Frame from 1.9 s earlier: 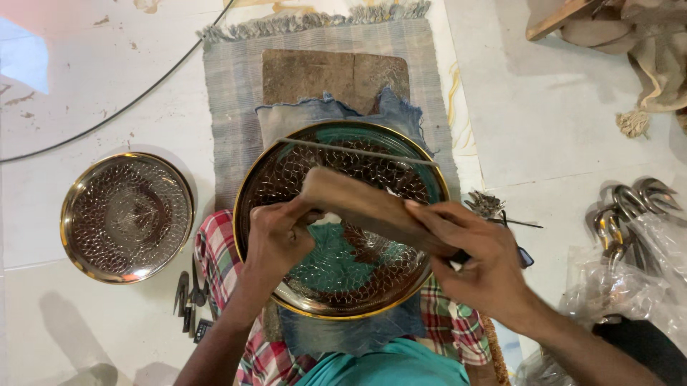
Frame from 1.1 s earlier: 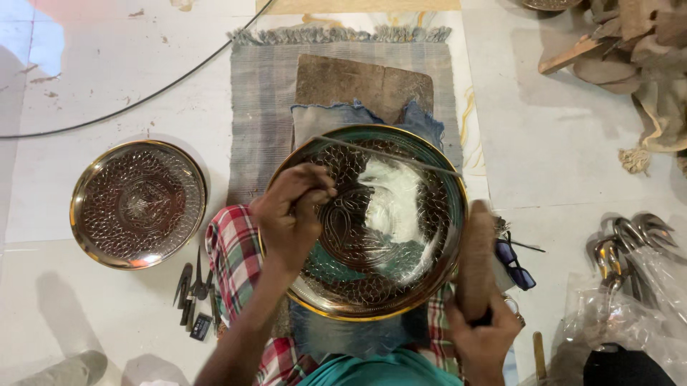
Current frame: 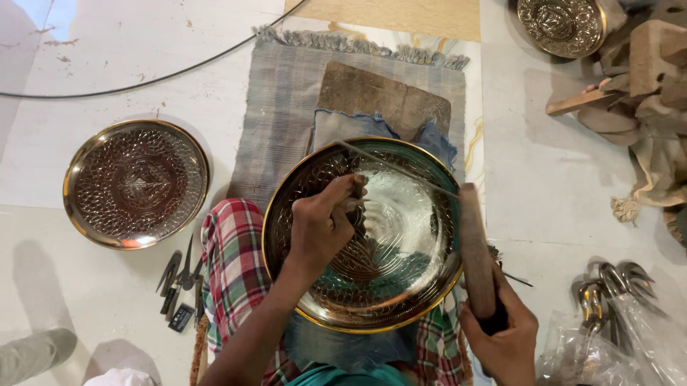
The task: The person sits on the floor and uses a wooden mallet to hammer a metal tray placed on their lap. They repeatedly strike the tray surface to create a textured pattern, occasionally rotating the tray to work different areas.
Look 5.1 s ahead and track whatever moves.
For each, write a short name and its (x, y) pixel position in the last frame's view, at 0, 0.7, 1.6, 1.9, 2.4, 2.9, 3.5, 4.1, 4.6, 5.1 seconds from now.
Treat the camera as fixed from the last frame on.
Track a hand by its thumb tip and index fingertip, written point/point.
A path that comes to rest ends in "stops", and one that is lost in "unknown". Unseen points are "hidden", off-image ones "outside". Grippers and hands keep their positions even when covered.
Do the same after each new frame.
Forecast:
wooden mallet stick: (480, 273) (456, 187) (453, 183) (456, 182) (457, 187) (481, 187) (462, 221) (476, 202) (460, 188) (446, 191)
small metal chisel: (359, 190) (358, 191) (358, 194) (357, 198) (347, 207) (337, 229) (366, 194) (363, 194) (361, 196) (358, 200)
left hand: (342, 194)/(357, 176) (340, 194)/(358, 176) (343, 197)/(359, 180) (338, 201)/(357, 186) (336, 209)/(349, 199) (335, 216)/(335, 197) (344, 200)/(367, 181) (340, 194)/(361, 176) (337, 197)/(359, 187) (339, 207)/(359, 182)
right hand: (463, 304)/(489, 263) (489, 227)/(454, 161) (484, 226)/(451, 145) (486, 215)/(441, 144) (479, 225)/(451, 149) (472, 211)/(393, 187) (480, 259)/(459, 196) (474, 241)/(487, 182) (472, 229)/(465, 152) (475, 227)/(430, 160)

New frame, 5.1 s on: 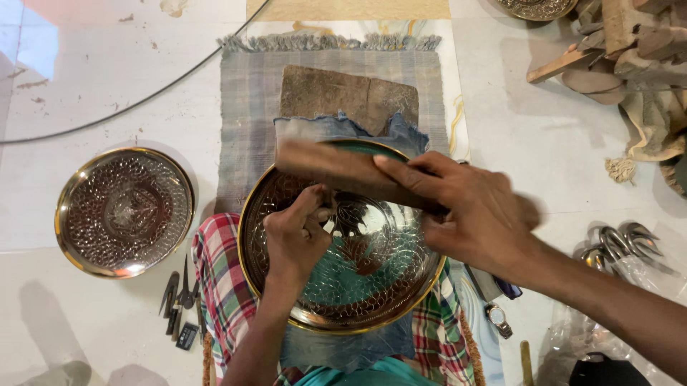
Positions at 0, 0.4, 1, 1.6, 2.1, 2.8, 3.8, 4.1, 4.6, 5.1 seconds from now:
wooden mallet stick: (406, 183) (379, 184) (349, 184) (484, 277) (410, 236) (404, 206) (414, 231) (402, 245) (406, 255) (418, 273)
small metal chisel: (326, 203) (322, 207) (308, 223) (313, 203) (322, 209) (335, 207) (345, 215) (336, 226) (335, 230) (336, 206)
left hand: (309, 212)/(324, 185) (305, 217)/(320, 195) (311, 231)/(308, 213) (312, 210)/(320, 195) (308, 214)/(319, 197) (312, 212)/(338, 198) (312, 222)/(347, 205) (314, 233)/(346, 214) (310, 233)/(340, 226) (307, 216)/(331, 187)
right hand: (441, 215)/(384, 155) (412, 213)/(366, 144) (393, 202)/(311, 166) (458, 302)/(469, 277) (422, 274)/(417, 214) (435, 253)/(414, 186) (427, 276)/(427, 208) (431, 286)/(415, 231) (422, 299)/(411, 243) (418, 315)/(430, 264)

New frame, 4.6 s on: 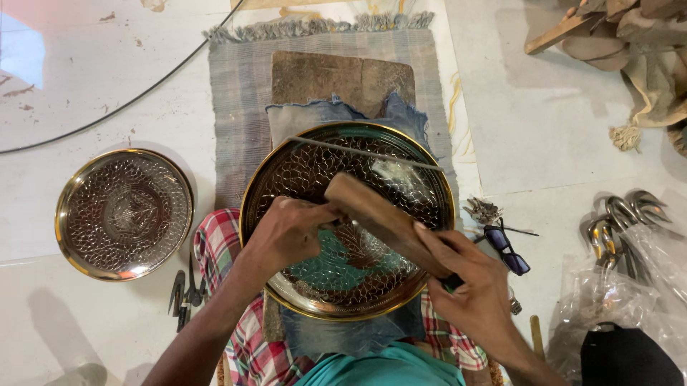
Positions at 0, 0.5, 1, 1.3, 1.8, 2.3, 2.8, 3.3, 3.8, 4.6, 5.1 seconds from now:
wooden mallet stick: (410, 238) (424, 255) (427, 217) (406, 196) (403, 188) (400, 195) (387, 203) (410, 226) (418, 204) (409, 195) (412, 211)
small metal chisel: (337, 218) (335, 193) (334, 196) (327, 195) (314, 201) (313, 212) (315, 218) (303, 199) (326, 190) (332, 197) (333, 204)
left hand: (312, 223)/(341, 214) (307, 205)/(329, 174) (309, 197)/(339, 182) (300, 206)/(325, 180) (302, 211)/(311, 187) (305, 213)/(316, 193) (300, 218)/(316, 198) (295, 204)/(311, 198) (307, 194)/(324, 175) (310, 195)/(333, 179) (313, 207)/(338, 192)
right hand: (430, 281)/(415, 225) (426, 297)/(436, 246) (445, 267)/(443, 207) (434, 238)/(411, 166) (443, 223)/(374, 165) (440, 221)/(363, 175) (424, 241)/(370, 173) (445, 269)/(421, 210) (435, 247)/(426, 183) (450, 239)/(412, 175) (439, 254)/(410, 190)

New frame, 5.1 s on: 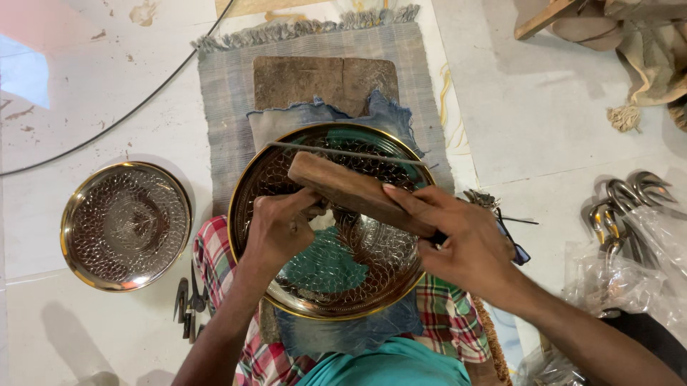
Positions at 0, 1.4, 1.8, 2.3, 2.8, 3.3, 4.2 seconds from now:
wooden mallet stick: (395, 207) (391, 182) (391, 187) (365, 172) (402, 191) (480, 281) hidden
small metal chisel: (319, 205) (319, 190) (313, 201) (311, 196) (308, 205) (195, 289) hidden
left hand: (300, 209)/(323, 193) (293, 197)/(315, 174) (298, 196)/(316, 182) (293, 207)/(308, 186) (294, 210)/(307, 190) (205, 284)/(191, 276) (190, 347)/(181, 339)
right hand: (425, 248)/(391, 187) (426, 222)/(400, 164) (427, 224)/(369, 169) (403, 213)/(366, 139) (438, 232)/(388, 171) (452, 304)/(455, 284) (421, 254)/(416, 243)

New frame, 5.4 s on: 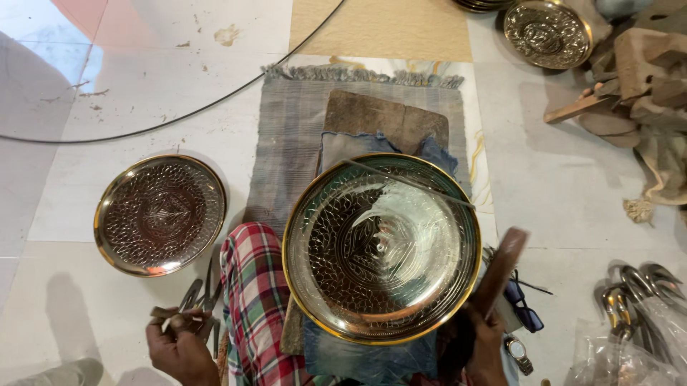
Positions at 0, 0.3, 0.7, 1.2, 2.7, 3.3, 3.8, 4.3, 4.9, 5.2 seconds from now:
wooden mallet stick: (494, 284) (517, 236) (502, 281) (489, 298) (491, 217) (496, 214) (498, 216) (495, 217) (495, 218) (504, 228)
small metal chisel: (175, 315) (295, 246) (366, 196) (384, 194) (392, 200) (391, 206) (391, 208) (388, 209) (395, 209) (391, 214)
left hand: (181, 312)/(180, 302) (307, 249)/(291, 226) (368, 206)/(376, 183) (387, 216)/(392, 190) (370, 211)/(391, 191) (375, 211)/(394, 192) (378, 213)/(393, 195) (380, 214)/(391, 199) (376, 218)/(395, 203) (378, 221)/(393, 203)
right hand: (464, 302)/(462, 302) (474, 255)/(485, 249) (458, 288)/(469, 287) (464, 317)/(471, 309) (515, 259)/(492, 184) (509, 252)/(466, 182) (516, 255)/(468, 189) (515, 255)/(470, 184) (512, 259)/(480, 179) (513, 264)/(470, 196)

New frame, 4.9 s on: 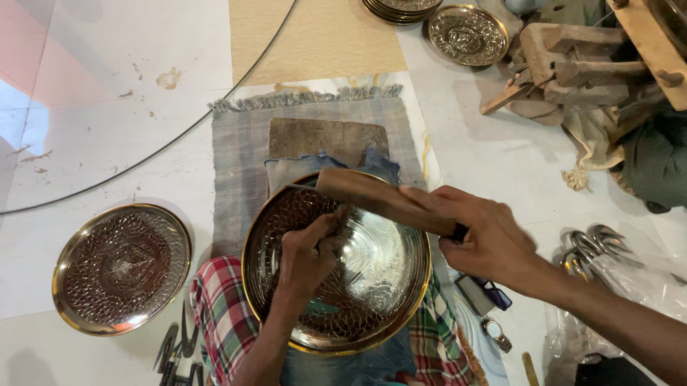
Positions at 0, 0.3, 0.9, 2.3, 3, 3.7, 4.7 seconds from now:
wooden mallet stick: (424, 212) (436, 219) (418, 214) (422, 225) (426, 230) (432, 213) (429, 218)
left hand: (327, 232)/(341, 214) (329, 234)/(339, 215) (330, 236)/(339, 220) (326, 244)/(337, 229) (330, 224)/(332, 210) (330, 225)/(336, 211) (333, 229)/(339, 220)
right hand: (447, 246)/(404, 181) (451, 251)/(402, 196) (435, 239)/(402, 172) (449, 257)/(405, 191) (436, 266)/(425, 212) (455, 236)/(413, 194) (452, 247)/(398, 196)

